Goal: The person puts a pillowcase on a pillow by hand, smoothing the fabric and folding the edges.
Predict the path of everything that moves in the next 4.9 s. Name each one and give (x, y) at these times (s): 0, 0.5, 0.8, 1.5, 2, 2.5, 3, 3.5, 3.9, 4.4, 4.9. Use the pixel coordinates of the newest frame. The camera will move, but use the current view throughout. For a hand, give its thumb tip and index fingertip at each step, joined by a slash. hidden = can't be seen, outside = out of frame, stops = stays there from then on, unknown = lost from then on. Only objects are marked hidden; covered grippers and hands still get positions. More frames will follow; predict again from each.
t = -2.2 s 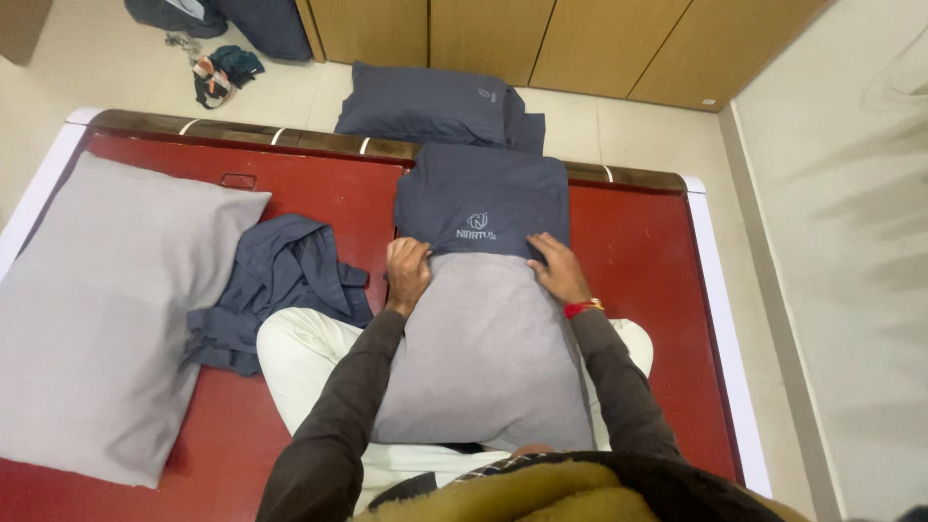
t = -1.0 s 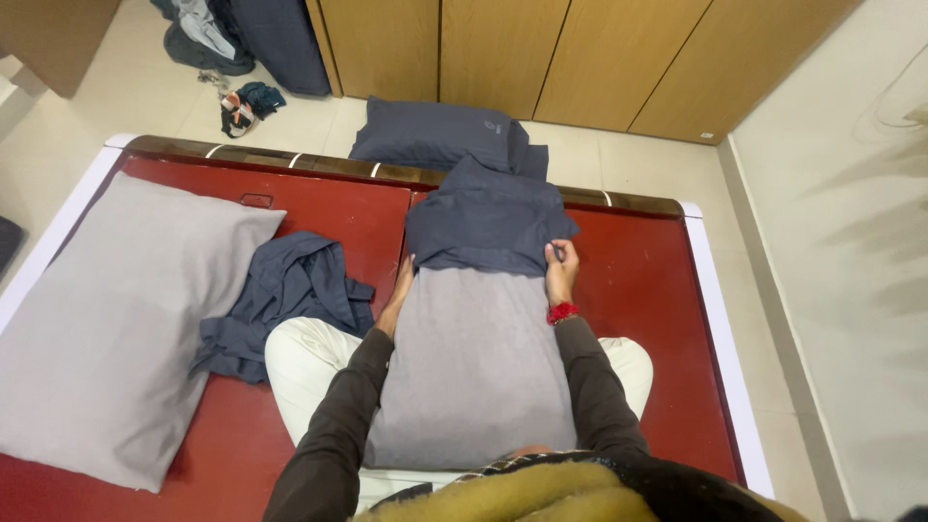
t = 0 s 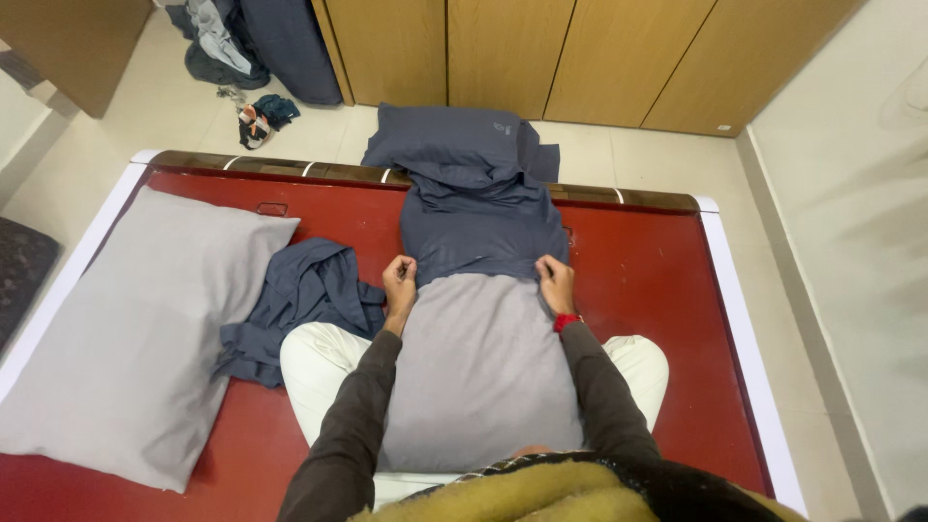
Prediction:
navy pillowcase: (481, 228) (501, 229) (491, 233) (492, 241) (496, 222) (475, 216) (471, 218) (492, 230) (489, 224) (496, 232) (510, 227)
left hand: (415, 262)/(414, 263) (419, 278)/(417, 280) (405, 283)/(406, 288) (397, 278)/(403, 279) (424, 258)/(425, 263) (419, 271)/(418, 274) (412, 274)/(416, 279) (428, 286)/(429, 291) (417, 278)/(415, 281) (420, 275)/(426, 275) (430, 276)/(439, 278)
right hand: (538, 263)/(540, 266) (529, 279)/(533, 267) (546, 264)/(544, 266) (556, 289)/(554, 298) (565, 250)/(568, 237) (547, 280)/(553, 265) (539, 278)/(545, 267) (551, 278)/(546, 276) (569, 262)/(572, 259) (575, 309)/(574, 303) (565, 303)/(567, 284)

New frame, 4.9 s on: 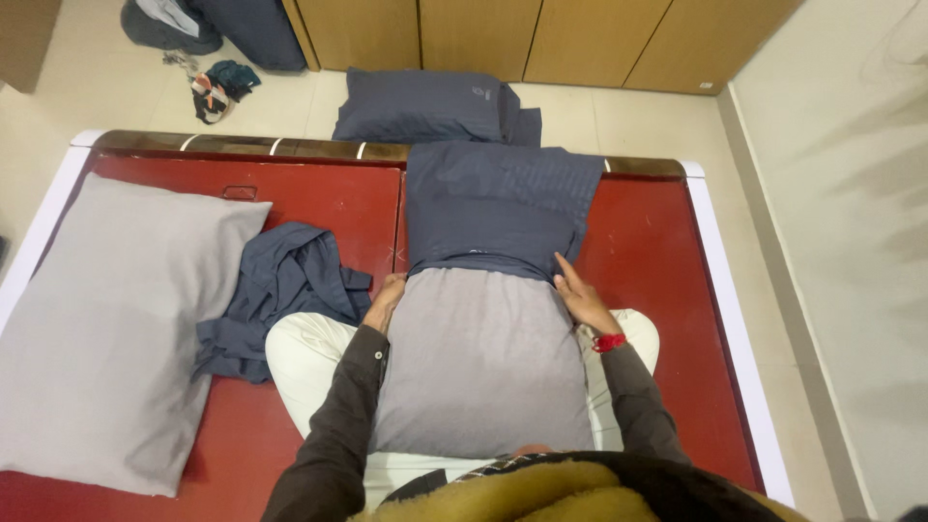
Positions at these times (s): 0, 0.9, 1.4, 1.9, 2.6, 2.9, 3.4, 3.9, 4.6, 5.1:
light grey pillow: (483, 338) (494, 365) (481, 364) (487, 363) (488, 373) (484, 350) (478, 324) (479, 354) (476, 360) (518, 325)
navy pillowcase: (496, 210) (460, 234) (443, 230) (470, 238) (476, 254) (471, 243) (475, 204) (466, 238) (477, 246) (474, 187)
left hand: (416, 264)/(426, 266) (469, 279)/(469, 281) (423, 280)/(420, 268) (454, 258)/(451, 264) (433, 290)/(427, 297) (440, 287)/(424, 295) (420, 280)/(405, 286) (412, 273)/(407, 275) (412, 256)/(417, 253) (465, 256)/(455, 227)
right hand: (554, 286)/(556, 266) (605, 275)/(604, 262) (508, 262)/(510, 263) (528, 256)/(529, 253) (535, 217)/(540, 217) (510, 198)/(535, 187) (576, 85)/(572, 62) (504, 290)/(509, 271) (536, 299)/(540, 280) (624, 267)/(608, 253)

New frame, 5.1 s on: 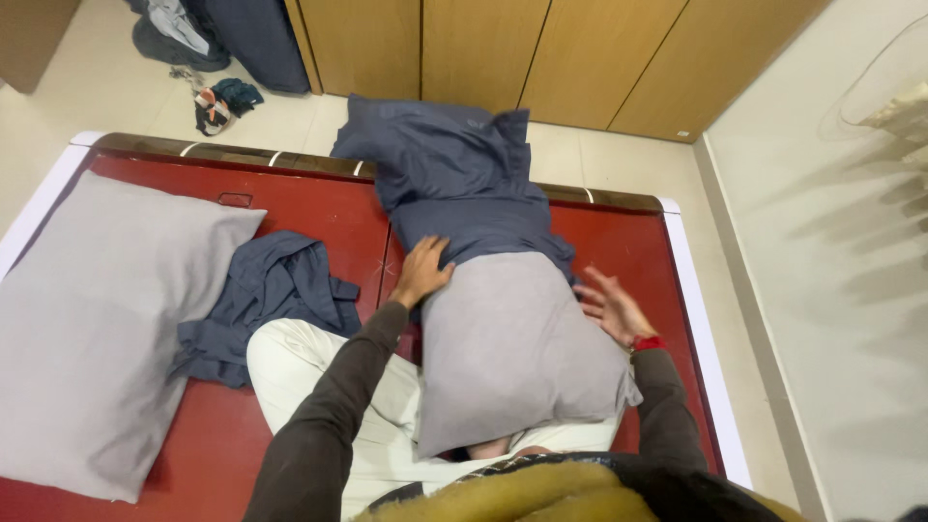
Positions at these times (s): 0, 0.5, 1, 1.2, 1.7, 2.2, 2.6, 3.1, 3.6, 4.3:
light grey pillow: (503, 332) (471, 341) (464, 368) (466, 360) (472, 376) (469, 309) (468, 341) (465, 346) (470, 359) (468, 359)
navy pillowcase: (467, 196) (483, 215) (469, 245) (465, 233) (470, 252) (471, 174) (468, 217) (465, 218) (466, 234) (461, 231)
left hand: (455, 262)/(446, 234) (435, 242)/(438, 239) (417, 284)/(408, 290) (404, 275)/(398, 268) (402, 284)/(399, 296) (412, 201)/(401, 181) (404, 267)/(396, 261) (407, 277)/(406, 273) (410, 300)/(412, 300) (404, 288)/(402, 292)
right hand: (607, 280)/(592, 267) (525, 289)/(526, 273) (493, 311)/(510, 307) (528, 276)/(537, 257) (537, 296)/(553, 310) (536, 239)/(545, 210) (524, 276)/(529, 258) (512, 266)/(513, 265) (506, 303)/(513, 300) (534, 277)/(533, 280)

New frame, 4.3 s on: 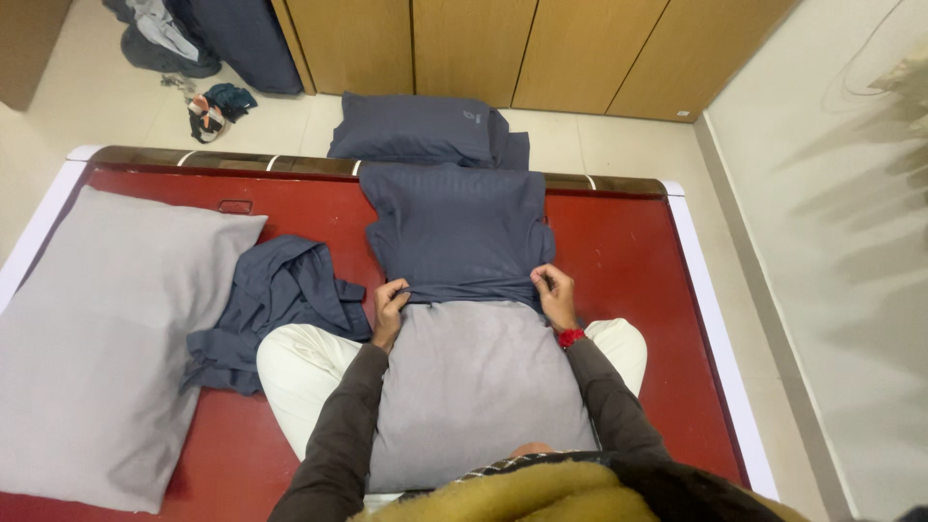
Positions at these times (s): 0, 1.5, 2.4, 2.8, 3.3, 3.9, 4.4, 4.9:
light grey pillow: (474, 362) (493, 346) (492, 259) (483, 326) (475, 325) (472, 338) (476, 341) (485, 330)
navy pillowcase: (460, 235) (454, 232) (487, 125) (471, 224) (464, 223) (454, 230) (465, 236) (472, 224)
left hand: (407, 295)/(405, 299) (466, 301)/(461, 302) (431, 168)/(408, 125) (420, 290)/(402, 268) (408, 267)/(406, 262) (420, 297)/(414, 288) (422, 306)/(420, 301) (469, 273)/(466, 264)
right hand: (535, 277)/(535, 280) (498, 266)/(502, 260) (565, 194)/(568, 174) (535, 272)/(539, 258) (501, 252)/(506, 230) (511, 262)/(517, 263) (506, 270)/(517, 277) (513, 249)/(507, 237)

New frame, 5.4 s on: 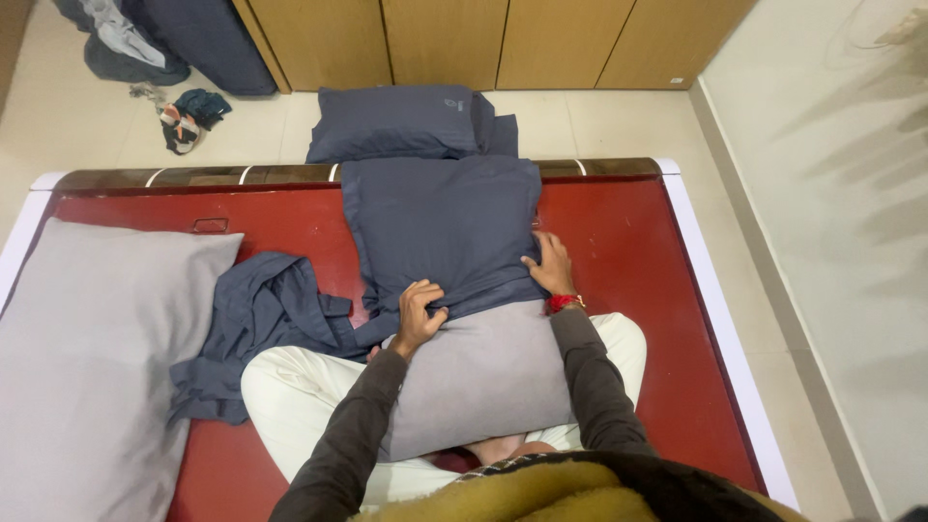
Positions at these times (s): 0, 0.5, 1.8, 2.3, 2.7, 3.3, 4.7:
light grey pillow: (477, 344) (478, 348) (489, 280) (439, 305) (438, 326) (451, 346) (455, 337)
navy pillowcase: (442, 233) (457, 242) (480, 131) (443, 211) (448, 218) (432, 237) (439, 233)
left hand: (446, 309)/(441, 294) (441, 308)/(437, 300) (468, 229)/(490, 171) (397, 266)/(386, 242) (379, 272)/(382, 259) (416, 347)/(390, 315) (368, 289)/(363, 305)
right hand: (523, 253)/(524, 247) (544, 288)/(542, 282) (506, 299)/(504, 278) (595, 282)/(593, 272) (412, 256)/(404, 236) (436, 292)/(429, 284) (490, 287)/(493, 273)

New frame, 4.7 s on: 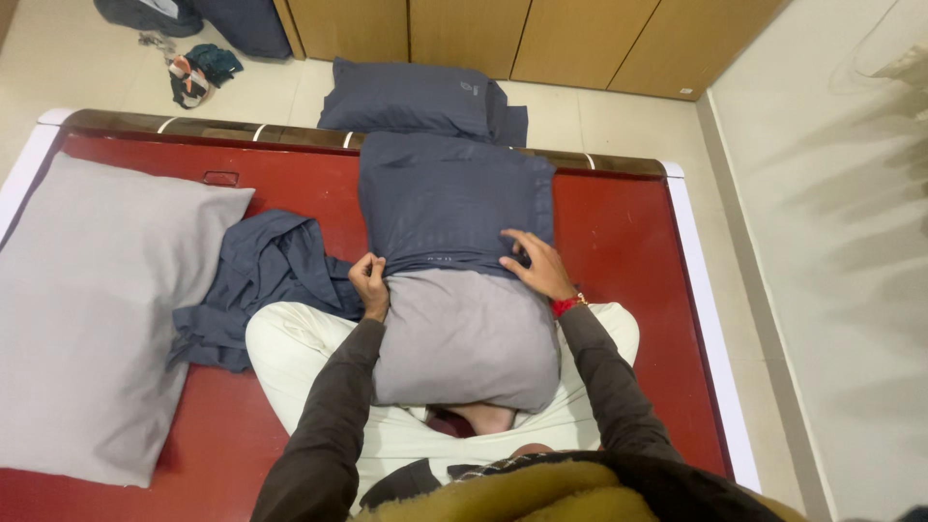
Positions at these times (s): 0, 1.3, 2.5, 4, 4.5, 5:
light grey pillow: (464, 307) (470, 309) (463, 278) (479, 344) (474, 327) (472, 335)
navy pillowcase: (455, 204) (477, 210) (467, 146) (464, 231) (474, 227) (465, 234)
left hand: (381, 256)/(375, 270) (407, 258)/(406, 254) (456, 209)/(477, 188) (474, 284)/(469, 284) (419, 242)/(417, 243) (413, 280)/(407, 288)
right hand: (502, 259)/(506, 247) (519, 270)/(523, 261) (509, 254)/(510, 239) (506, 251)/(506, 250) (506, 254)/(511, 233) (514, 279)/(514, 278)

